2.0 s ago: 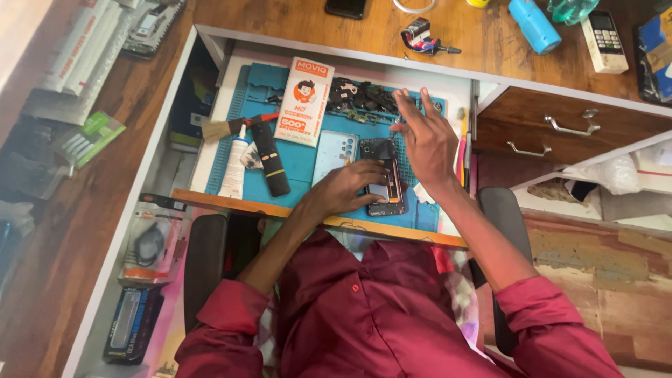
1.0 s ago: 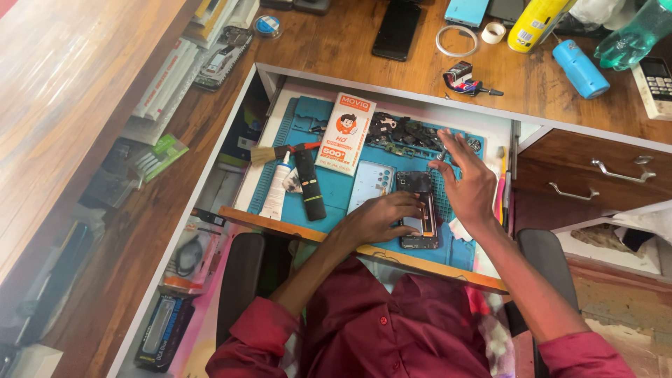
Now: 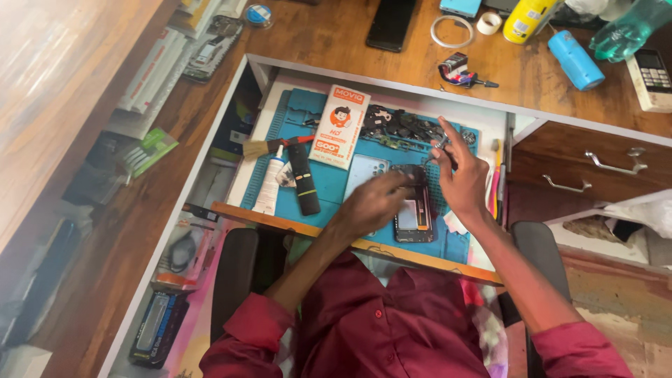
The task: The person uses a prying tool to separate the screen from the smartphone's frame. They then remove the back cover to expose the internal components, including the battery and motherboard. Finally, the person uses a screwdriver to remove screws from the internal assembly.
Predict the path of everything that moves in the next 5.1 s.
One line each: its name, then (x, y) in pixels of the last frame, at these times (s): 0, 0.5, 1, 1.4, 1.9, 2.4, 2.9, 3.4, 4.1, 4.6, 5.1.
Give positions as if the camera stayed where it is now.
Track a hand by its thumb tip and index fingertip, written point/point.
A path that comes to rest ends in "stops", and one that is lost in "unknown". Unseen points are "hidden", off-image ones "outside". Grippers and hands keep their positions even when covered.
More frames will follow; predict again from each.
small silver precision screwdriver: (438, 148) (441, 146) (447, 144) (448, 145) (420, 152) (416, 148) (411, 147) (412, 144) (397, 151) stops
left hand: (404, 209)/(410, 191) (400, 189)/(397, 170) (400, 198)/(401, 182) (400, 197)/(400, 182) (396, 178)/(391, 171) (367, 191)/(356, 189) (372, 194)/(366, 188) (384, 200)/(386, 183) (386, 197)/(388, 180) stops
right hand: (436, 148)/(443, 117) (437, 148)/(449, 118) (448, 144)/(458, 114) (448, 144)/(459, 115) (422, 154)/(435, 124) (415, 151)/(429, 119) (408, 149)/(417, 116) (406, 147)/(419, 115) (399, 152)/(392, 129) (389, 152)/(389, 134) (403, 147)/(390, 130)

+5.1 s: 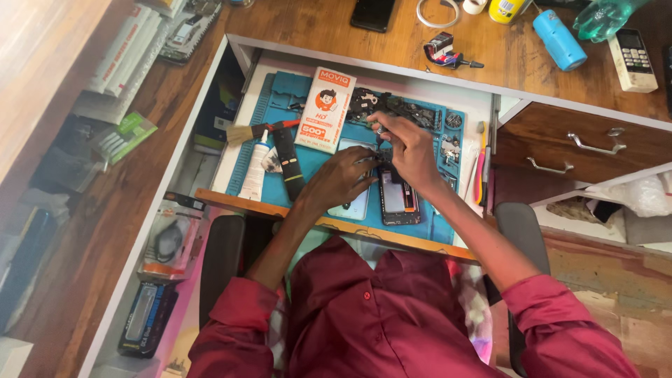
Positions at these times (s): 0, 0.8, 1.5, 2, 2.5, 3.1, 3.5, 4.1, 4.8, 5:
right hand: (388, 129)/(374, 112) (374, 133)/(371, 113) (394, 132)/(374, 110) (376, 135)/(378, 114) (373, 137)/(369, 112) (375, 136)/(370, 114) (383, 139)/(363, 113) (394, 130)/(384, 100) (386, 137)/(380, 103) (399, 134)/(381, 101)

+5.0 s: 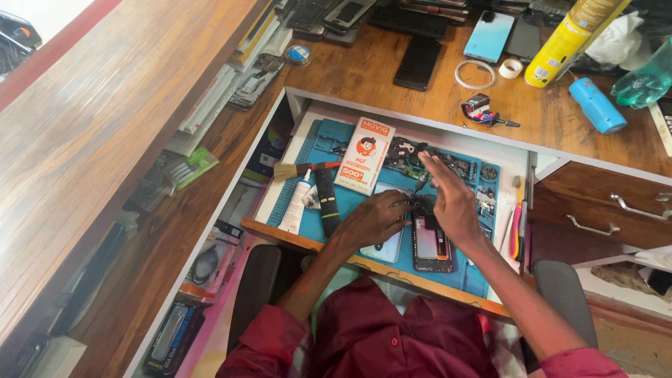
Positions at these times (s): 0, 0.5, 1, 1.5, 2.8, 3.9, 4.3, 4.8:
small silver precision screwdriver: (422, 180) (417, 180) (441, 177) (439, 177) (438, 188) (429, 196) (432, 193) (416, 201)
left hand: (407, 226)/(410, 208) (404, 203)/(400, 196) (401, 207)/(396, 205) (401, 211)/(400, 200) (392, 231)/(387, 223) (405, 225)/(411, 205) stops
right hand: (438, 184)/(423, 154) (418, 184)/(427, 151) (438, 177)/(451, 148) (436, 177)/(451, 152) (429, 196)/(447, 164) (429, 199)/(434, 170) (428, 197)/(436, 168) (410, 206)/(415, 187)

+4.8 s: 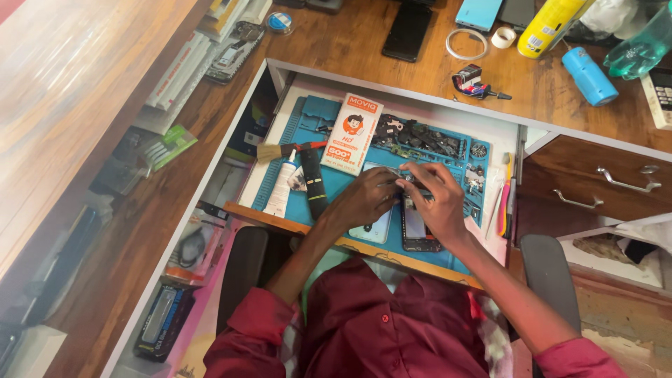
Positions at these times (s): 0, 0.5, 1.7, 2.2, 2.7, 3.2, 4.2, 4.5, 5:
right hand: (399, 184)/(404, 165) (422, 186)/(404, 165) (402, 185)/(403, 165) (414, 186)/(403, 162) (417, 183)/(401, 162) (414, 180)/(403, 158) (410, 180)/(405, 155) (405, 182)/(404, 157) (411, 182)/(400, 163)

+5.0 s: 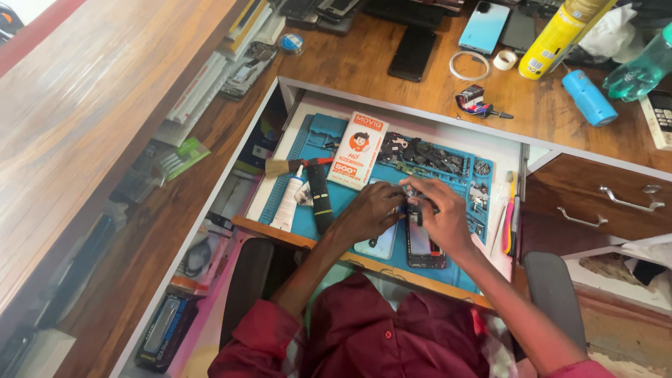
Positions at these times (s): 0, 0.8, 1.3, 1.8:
small silver precision screwdriver: (408, 192) (416, 191) (421, 191) (421, 198)
right hand: (415, 196)/(405, 177) (421, 194)/(413, 177) (437, 199)/(419, 174) (428, 205)/(419, 178)

